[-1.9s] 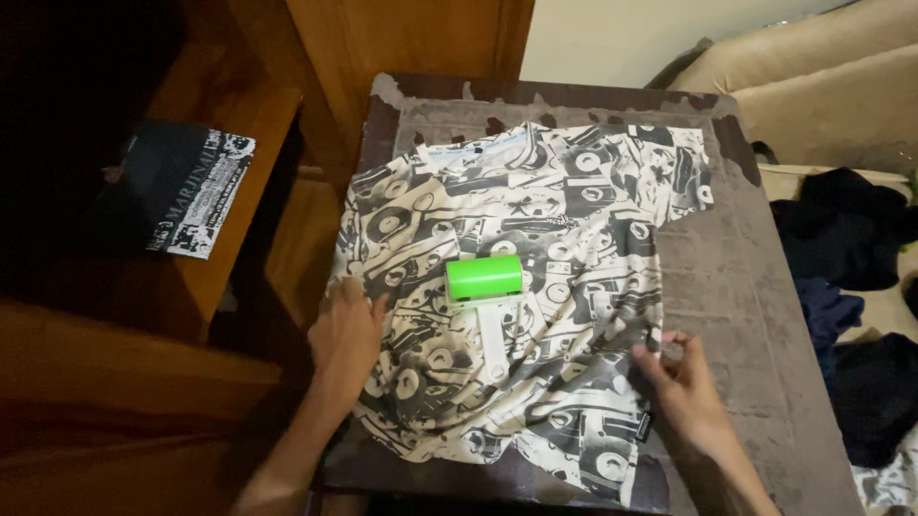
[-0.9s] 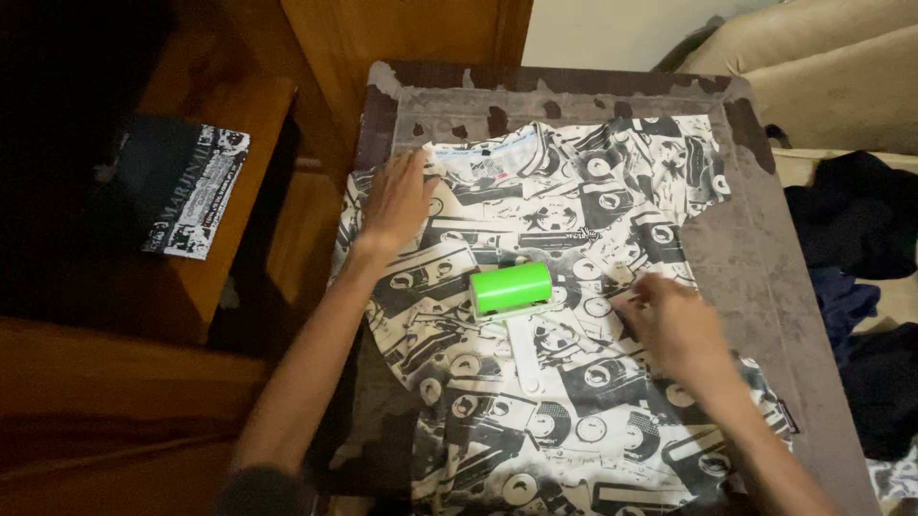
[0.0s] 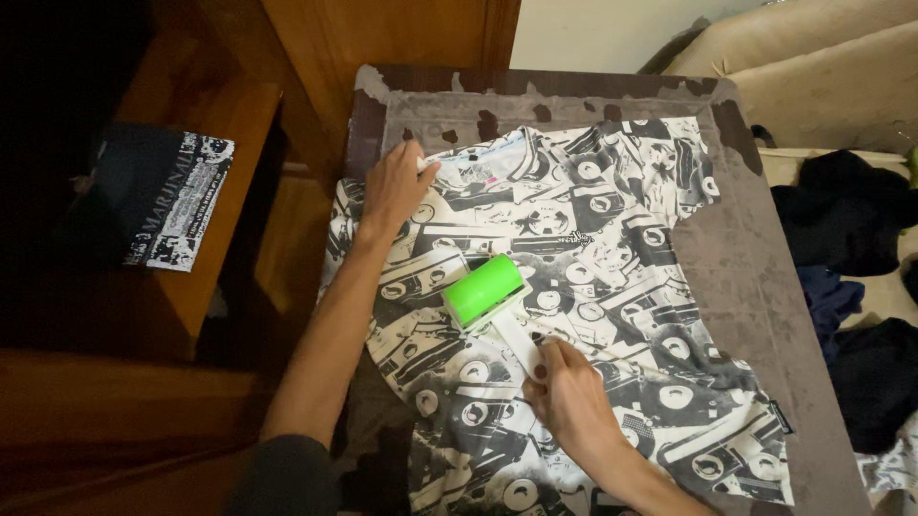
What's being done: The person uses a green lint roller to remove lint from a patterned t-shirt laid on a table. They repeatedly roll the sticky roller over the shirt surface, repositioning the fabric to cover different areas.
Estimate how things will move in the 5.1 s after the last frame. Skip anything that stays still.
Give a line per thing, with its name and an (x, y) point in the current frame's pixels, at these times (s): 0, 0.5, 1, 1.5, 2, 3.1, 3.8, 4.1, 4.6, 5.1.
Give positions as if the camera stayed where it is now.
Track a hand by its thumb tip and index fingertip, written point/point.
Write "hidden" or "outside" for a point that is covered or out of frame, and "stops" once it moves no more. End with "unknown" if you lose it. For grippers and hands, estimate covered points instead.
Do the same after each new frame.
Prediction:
black and white patterned t-shirt: (545, 315) (549, 313) (550, 313) (551, 305) (557, 294) (553, 304) (556, 301) (550, 299) stops
green lint roller: (489, 298) (509, 354) (517, 360) stops
left hand: (438, 165)/(418, 160) (397, 236)/(375, 232) (431, 191)/(417, 194) (458, 182)/(461, 167) (452, 155)/(450, 144) (488, 152)/(465, 144) (487, 156)/(468, 148) (482, 161)/(462, 151) (481, 162)/(452, 152) (487, 169)/(459, 152)
right hand: (533, 385)/(543, 364) (565, 442)/(576, 417) (623, 230)/(622, 221) (594, 105)/(608, 107) (610, 88)/(627, 91) (621, 98)/(630, 102) (638, 78)/(646, 85) (619, 82)/(631, 81) (638, 72)/(651, 73) (654, 152)/(661, 152)

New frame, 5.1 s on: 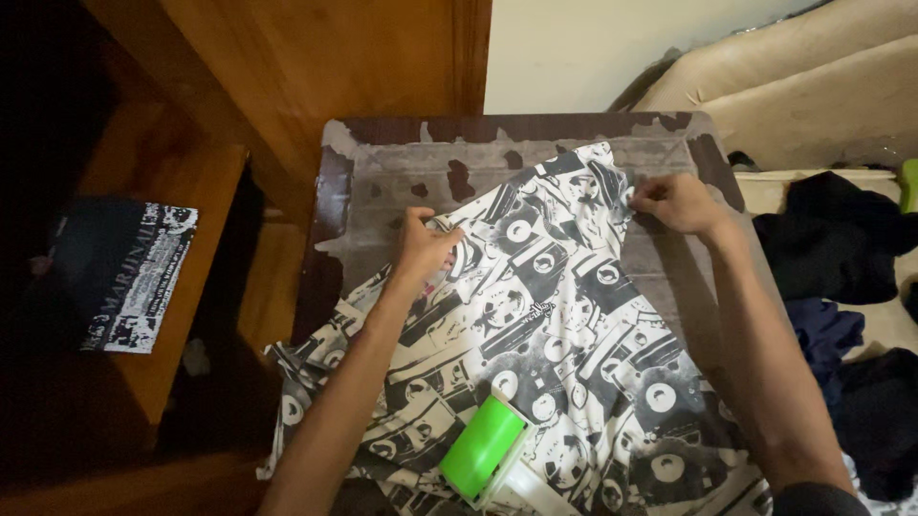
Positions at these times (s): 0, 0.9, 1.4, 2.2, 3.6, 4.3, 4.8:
black and white patterned t-shirt: (531, 361) (538, 358) (533, 367) (535, 456) (513, 405) (507, 405) (520, 388)
green lint roller: (491, 454) (491, 454) (491, 454) (517, 420) (528, 366) (523, 382) (526, 292)
left hand: (461, 231)/(431, 212) (467, 244)/(435, 225) (438, 323)/(412, 310) (396, 362)/(371, 353) (441, 235)/(431, 230) stops
right hand: (636, 205)/(644, 203) (581, 197)/(604, 156) (608, 263)/(618, 238) (556, 458)/(549, 441) (560, 439)/(517, 408) (541, 444)/(508, 428) (540, 352)/(510, 322)

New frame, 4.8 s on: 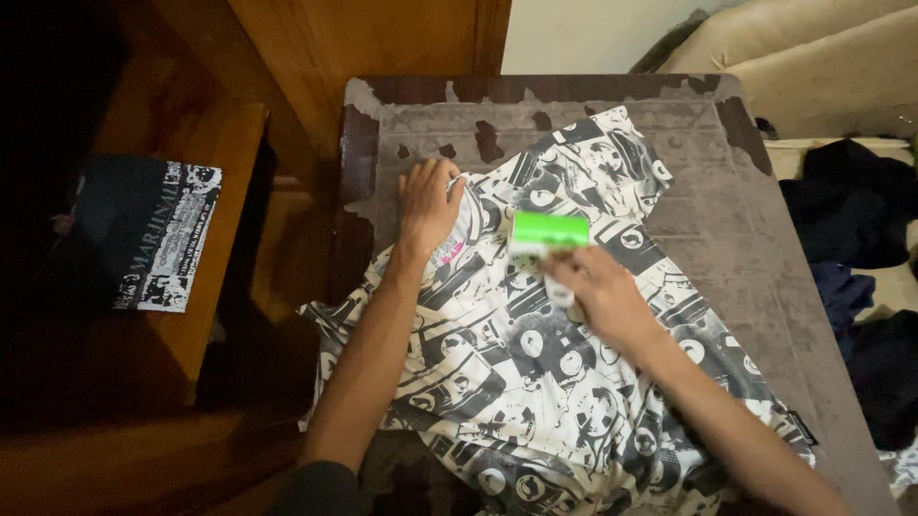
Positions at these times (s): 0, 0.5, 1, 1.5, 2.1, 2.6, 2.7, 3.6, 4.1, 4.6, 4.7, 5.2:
black and white patterned t-shirt: (542, 333) (541, 330) (538, 296) (542, 330) (539, 328) (521, 336) (536, 337) (542, 330) (532, 340) (562, 332) (528, 351) (536, 335)
green lint roller: (551, 236) (546, 234) (551, 329) (546, 238) (544, 217) (537, 309) (551, 264) (571, 209) (546, 259) (514, 302) (526, 277) (548, 248)
left hand: (465, 180)/(455, 176) (464, 180)/(454, 176) (465, 181)/(454, 177) (465, 179)/(454, 179) (462, 180)/(453, 177) (465, 179)/(452, 177) (464, 179)/(453, 176) (455, 280)/(433, 268) (435, 283)/(418, 281) stops
right hand: (566, 292)/(538, 261) (565, 293)/(530, 263) (582, 382)/(548, 364) (559, 289)/(536, 264) (563, 275)/(538, 242) (554, 363)/(522, 338) (561, 332)/(539, 292) (575, 254)/(555, 224) (542, 314)/(520, 279) (511, 334)/(487, 324) (528, 327)/(505, 301) (538, 301)/(524, 266)

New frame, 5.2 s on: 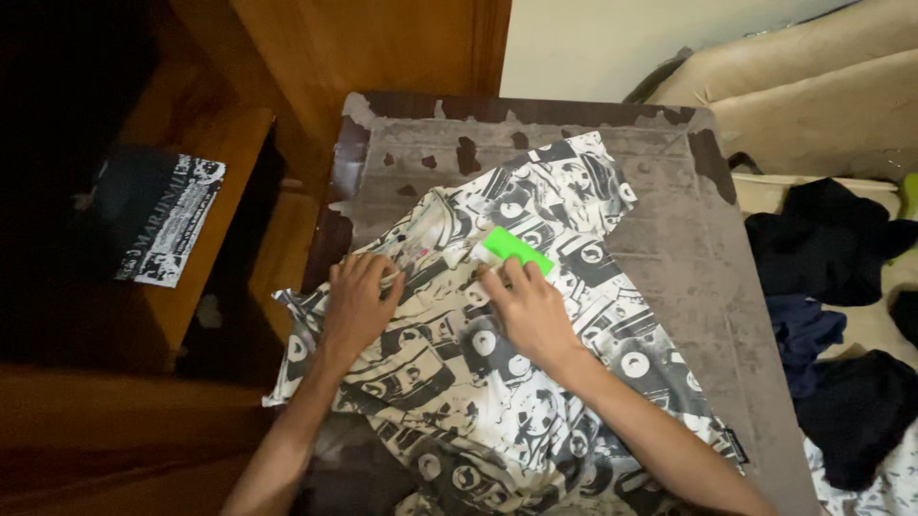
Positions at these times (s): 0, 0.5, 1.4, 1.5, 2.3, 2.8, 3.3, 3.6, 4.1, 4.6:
black and white patterned t-shirt: (495, 337) (500, 332) (486, 354) (490, 345) (495, 345) (501, 335) (497, 337) (495, 344) (498, 335) (491, 350)
green lint roller: (515, 255) (538, 225) (497, 282) (499, 273) (505, 264) (519, 229) (511, 247) (506, 269) (514, 227) (498, 276)
right hand: (496, 303)/(482, 268) (524, 277)/(510, 245) (492, 337)/(472, 308) (495, 335)/(475, 304) (506, 329)/(482, 290) (523, 289)/(499, 252) (516, 302)/(491, 269) (508, 324)/(489, 297) (523, 279)/(497, 243) (507, 332)/(483, 301)

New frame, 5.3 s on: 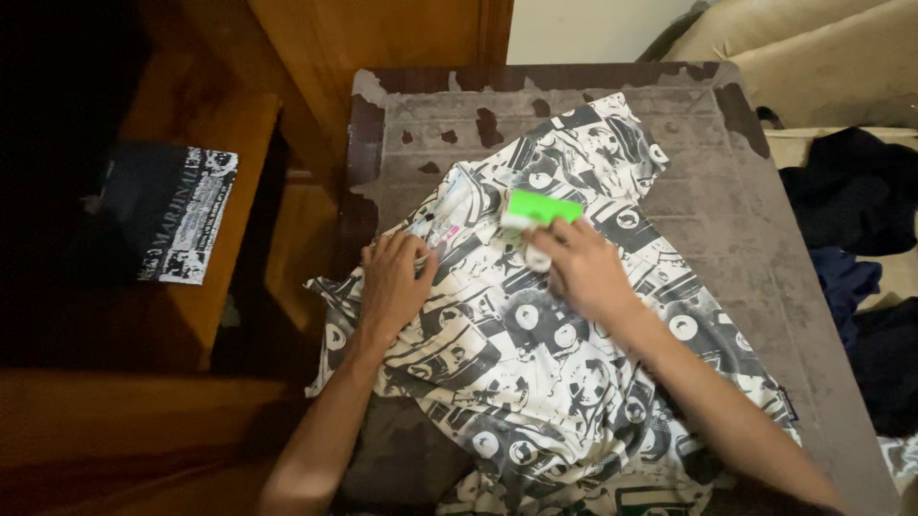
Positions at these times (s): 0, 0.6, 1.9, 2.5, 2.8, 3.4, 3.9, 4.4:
green lint roller: (544, 214) (549, 191) (525, 180) (532, 161) (565, 117) (571, 119) (541, 145) (548, 236)
left hand: (435, 255)/(421, 258) (453, 267)/(441, 254) (452, 185)/(443, 180) (447, 183)/(438, 181) (447, 184)/(436, 182) (449, 183)/(438, 180) (446, 181)/(438, 182) (446, 168)/(432, 183)
right hand: (547, 259)/(527, 238) (555, 239)/(533, 206) (526, 226)/(508, 197) (512, 206)/(509, 177) (562, 146)/(551, 122) (553, 157)/(543, 133) (535, 190)/(518, 160) (563, 288)/(540, 266)

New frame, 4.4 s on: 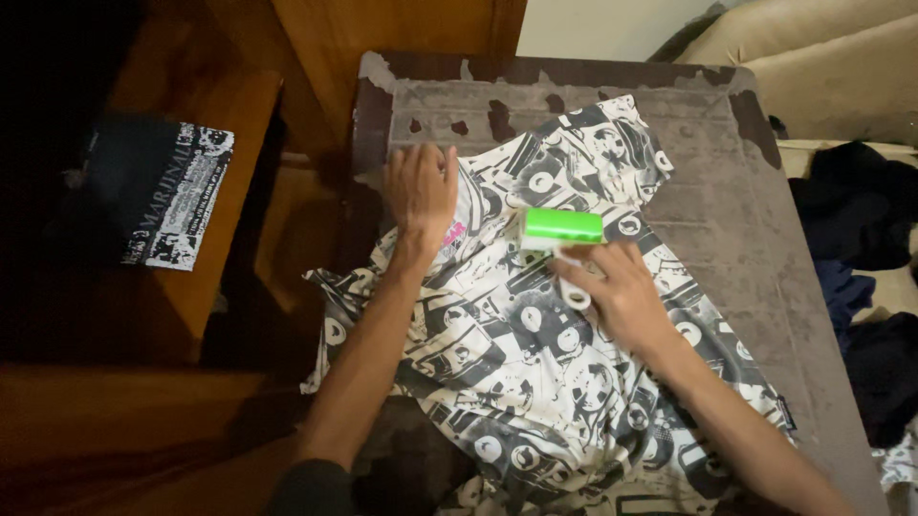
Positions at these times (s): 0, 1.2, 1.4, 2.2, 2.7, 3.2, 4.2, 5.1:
black and white patterned t-shirt: (542, 312) (538, 308) (540, 309) (548, 310) (546, 303) (548, 306) (556, 340) (552, 327)
green lint roller: (562, 232) (544, 225) (550, 250) (590, 230) (726, 236) (734, 242) (736, 232) (736, 232)
left hand: (456, 155)/(440, 169) (476, 200)/(459, 192) (476, 203)/(465, 198) (477, 196)/(466, 186) (472, 195)/(463, 185) (448, 223)/(431, 202) (413, 293)/(383, 317) (530, 127)/(514, 142)
right hand: (574, 286)/(553, 263) (563, 289)/(544, 263) (566, 291)/(546, 275) (611, 285)/(584, 260) (712, 300)/(708, 257) (742, 326)/(720, 281) (597, 472)/(603, 471) (633, 146)/(644, 141)

